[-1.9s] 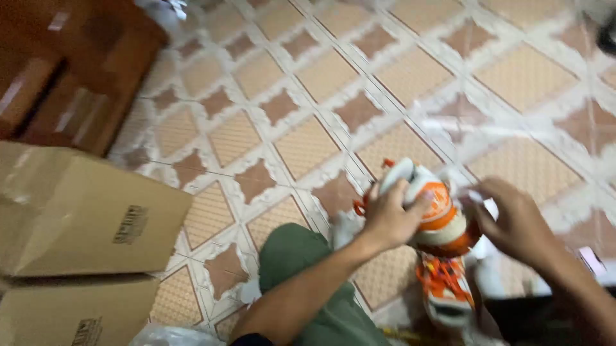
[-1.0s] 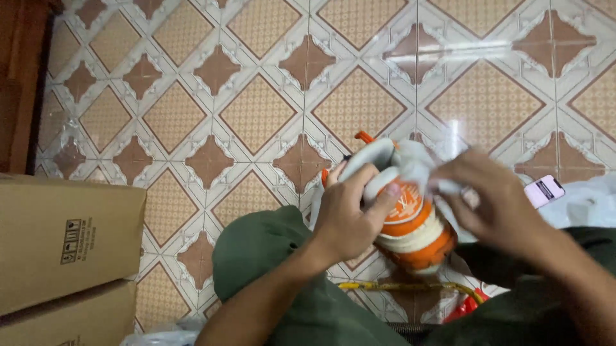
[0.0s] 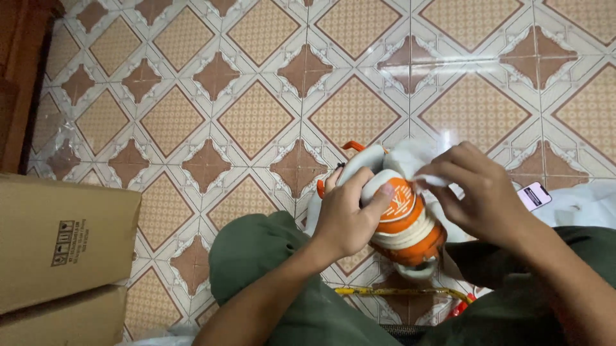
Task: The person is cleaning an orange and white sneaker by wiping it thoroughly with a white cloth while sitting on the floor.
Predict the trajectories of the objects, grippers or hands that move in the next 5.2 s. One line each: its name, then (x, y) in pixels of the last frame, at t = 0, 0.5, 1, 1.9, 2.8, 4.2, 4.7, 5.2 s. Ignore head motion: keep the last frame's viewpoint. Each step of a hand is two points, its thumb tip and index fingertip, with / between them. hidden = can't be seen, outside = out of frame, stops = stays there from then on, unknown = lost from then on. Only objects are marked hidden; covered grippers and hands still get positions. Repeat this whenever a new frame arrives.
orange and white sneaker: (397, 207) (385, 211) (396, 218) (398, 225) (388, 217) (394, 205) (381, 198) (381, 190)
small white cloth: (419, 165) (401, 201) (432, 177) (445, 181) (390, 205) (403, 223) (414, 216) (413, 225)
left hand: (390, 186)/(372, 202) (385, 186)/(376, 203) (384, 185)/(370, 209) (391, 195)/(380, 229) (388, 205)/(399, 212) (380, 194)/(391, 204) (363, 177)/(374, 187) (348, 166)/(373, 178)
right hand: (425, 183)/(419, 179) (408, 224)/(391, 220) (448, 183)/(439, 183) (449, 187)/(435, 167) (408, 217)/(396, 207) (410, 257)/(395, 237) (424, 232)/(411, 227) (421, 229)/(410, 219)

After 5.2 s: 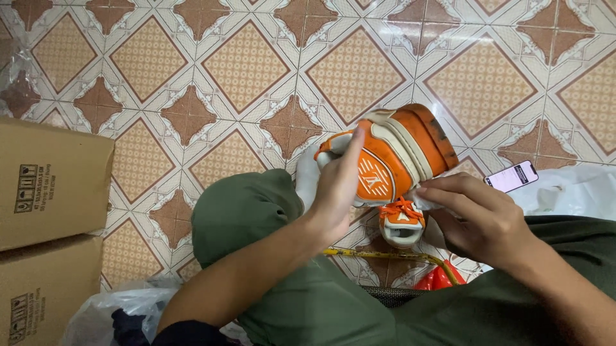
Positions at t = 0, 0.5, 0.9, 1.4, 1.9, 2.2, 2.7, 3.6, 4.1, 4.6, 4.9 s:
orange and white sneaker: (390, 159) (396, 150) (399, 207) (376, 198) (372, 223) (386, 273) outside outside outside (354, 323) (353, 287)
small white cloth: (422, 198) (409, 206) (430, 177) (447, 177) (457, 194) (483, 202) outside outside outside outside outside
left hand: (359, 129)/(380, 144) (378, 150)/(369, 188) (412, 183)/(379, 210) (364, 176)/(344, 195) (356, 204)/(330, 216) (337, 247)/(312, 256) (337, 330)/(320, 328) (338, 280)/(324, 310) (338, 276)/(326, 303) (335, 249)/(330, 276) (329, 228)/(332, 247)
right hand: (429, 203)/(420, 192) (405, 207)/(418, 204) (424, 175)/(424, 163) (443, 178)/(443, 167) (451, 197)/(446, 188) (483, 206)/(474, 199) outside outside outside outside outside

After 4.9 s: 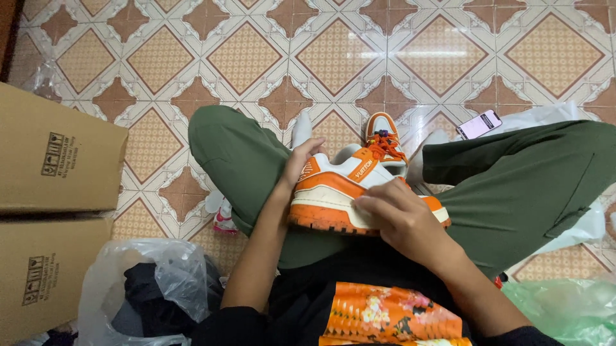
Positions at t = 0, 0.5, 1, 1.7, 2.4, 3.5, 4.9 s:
orange and white sneaker: (348, 190) (348, 191) (357, 191) (362, 218) (352, 202) (355, 209) (360, 222)
small white cloth: (361, 210) (365, 196) (413, 204) (444, 219) (383, 191) (406, 213) (393, 219)
left hand: (324, 138)/(328, 158) (324, 139)/(327, 161) (328, 137)/(333, 161) (332, 157)/(332, 184) (329, 143)/(334, 166) (335, 165)/(324, 178) (338, 184)/(322, 198)
right hand: (361, 212)/(358, 205) (368, 191)/(363, 190) (415, 203)/(412, 199) (441, 229)/(433, 207) (383, 199)/(383, 193) (408, 215)/(408, 213) (398, 221)/(397, 217)

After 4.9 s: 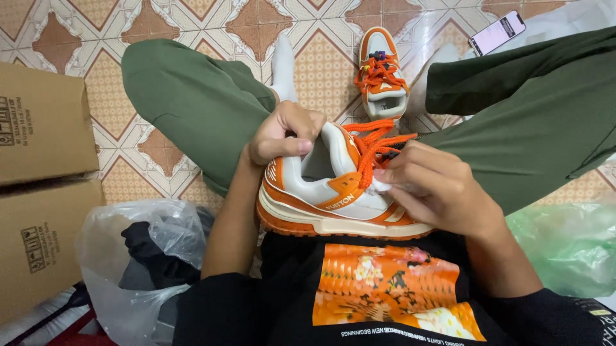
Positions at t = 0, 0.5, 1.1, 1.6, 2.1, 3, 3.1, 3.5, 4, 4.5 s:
orange and white sneaker: (342, 187) (338, 185) (338, 175) (343, 167) (338, 153) (341, 147) (340, 146) (338, 143) (348, 153) (352, 194)
small white cloth: (381, 183) (389, 190) (385, 170) (404, 164) (363, 148) (407, 145) (403, 144) (366, 127) (414, 147) (435, 138)
left hand: (312, 146)/(296, 160) (318, 129)/(313, 152) (318, 106)/(307, 140) (318, 93)/(301, 128) (307, 80)/(297, 113) (314, 78)/(300, 104) (310, 78)/(312, 103) (307, 87)/(311, 108) (311, 96)/(296, 118) (319, 134)/(297, 161)
right hand: (387, 185)/(385, 180) (397, 193)/(397, 182) (388, 175)/(387, 166) (406, 168)/(405, 158) (366, 155)/(362, 142) (407, 147)/(412, 148) (400, 146)/(404, 140) (365, 129)/(367, 129) (408, 149)/(408, 145) (435, 137)/(435, 129)

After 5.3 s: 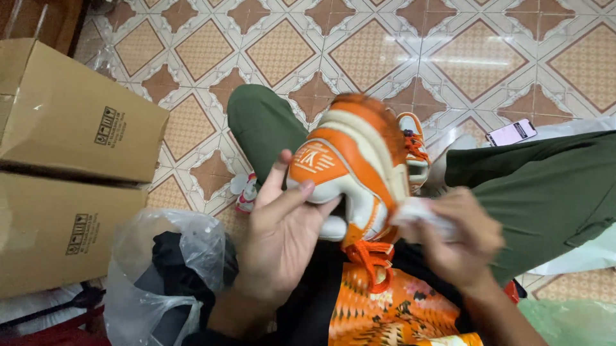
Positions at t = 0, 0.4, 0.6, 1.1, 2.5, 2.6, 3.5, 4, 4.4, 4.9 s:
orange and white sneaker: (358, 173) (328, 165) (322, 159) (322, 163) (323, 160) (322, 156) (324, 153) (326, 153) (323, 170) (328, 162)
small white cloth: (419, 215) (363, 205) (342, 195) (321, 145) (324, 196) (321, 190) (331, 164) (336, 194) (305, 132) (355, 188)
left hand: (310, 185)/(292, 154) (278, 156)/(264, 150) (298, 145)/(272, 133) (300, 138)/(280, 126) (305, 146)/(278, 128) (303, 146)/(275, 126) (320, 155)/(291, 124) (307, 165)/(277, 127) (308, 163)/(282, 132) (307, 166)/(281, 136)
right hand: (418, 220)/(425, 207) (356, 202)/(359, 198) (346, 195)/(347, 193) (329, 146)/(333, 149) (327, 194)/(330, 200) (325, 188)/(328, 194) (342, 157)/(342, 159) (347, 186)/(350, 197) (317, 124)/(320, 125) (363, 181)/(369, 186)

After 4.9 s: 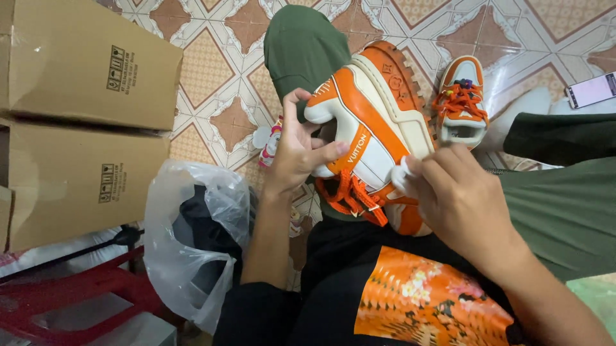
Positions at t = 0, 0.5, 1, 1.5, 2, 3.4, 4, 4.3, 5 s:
orange and white sneaker: (371, 139) (370, 155) (381, 162) (370, 144) (367, 131) (351, 140) (359, 153) (360, 150) (362, 145)
small white cloth: (402, 175) (340, 85) (338, 85) (390, 160) (372, 159) (371, 164) (369, 197) (381, 196) (380, 193)
left hand: (344, 145)/(312, 102) (343, 141)/(310, 103) (350, 149)/(318, 107) (341, 144)/(310, 105) (349, 143)/(311, 95) (335, 184)/(298, 170) (346, 178)/(342, 192) (349, 172)/(340, 189) (349, 175)/(337, 189)
right hand: (415, 167)/(422, 174) (358, 80)/(358, 89) (343, 78)/(362, 90) (395, 153)/(410, 165) (384, 153)/(384, 156) (384, 152)/(378, 155) (373, 202)/(360, 198) (397, 194)/(380, 193) (397, 181)/(375, 190)

